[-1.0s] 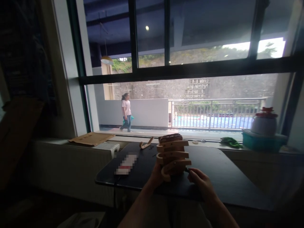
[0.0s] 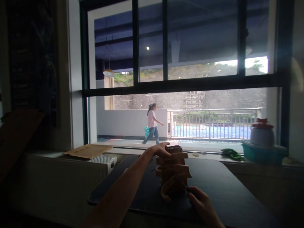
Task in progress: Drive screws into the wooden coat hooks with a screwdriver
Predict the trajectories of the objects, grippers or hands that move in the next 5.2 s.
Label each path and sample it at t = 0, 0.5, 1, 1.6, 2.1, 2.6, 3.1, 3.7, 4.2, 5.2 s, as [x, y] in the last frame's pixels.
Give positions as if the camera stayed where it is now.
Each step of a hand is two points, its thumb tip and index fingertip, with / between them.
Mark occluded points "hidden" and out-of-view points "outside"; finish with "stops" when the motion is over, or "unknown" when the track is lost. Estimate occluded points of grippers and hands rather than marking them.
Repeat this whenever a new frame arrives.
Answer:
wooden coat hook rack: [172, 171] [168, 166] [161, 172] [161, 172] [162, 173] [163, 175] [164, 177] stops
black-handled screwdriver: [187, 189] [187, 187] [187, 188] [186, 185] [176, 181] [182, 174] [182, 182] [184, 177] [182, 176] [180, 174]
left hand: [172, 148]/[171, 146] [166, 155]/[162, 147] [153, 177]/[149, 165] [168, 147]/[167, 147] [170, 158]/[169, 157] unknown
right hand: [188, 192]/[186, 191] [189, 192]/[187, 191] [188, 193]/[186, 190] [188, 189]/[186, 187] [177, 184]/[175, 182] [180, 177]/[180, 177] [184, 185]/[182, 186] [187, 182]/[181, 176] [184, 179]/[178, 176] [186, 180]/[179, 177]

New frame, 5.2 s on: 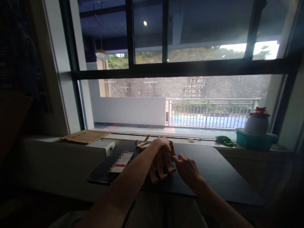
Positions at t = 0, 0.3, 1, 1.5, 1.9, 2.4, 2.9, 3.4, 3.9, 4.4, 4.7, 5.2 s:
right hand: [180, 163]/[173, 160] [178, 161]/[173, 160] [173, 164]/[175, 161] [176, 161]/[174, 159] [173, 163]/[174, 159] [171, 164]/[173, 160] [173, 159]/[176, 156] [181, 161]/[175, 162] [178, 160]/[176, 159] [180, 162]/[174, 162] [178, 161]/[176, 160] [180, 163]/[172, 160]

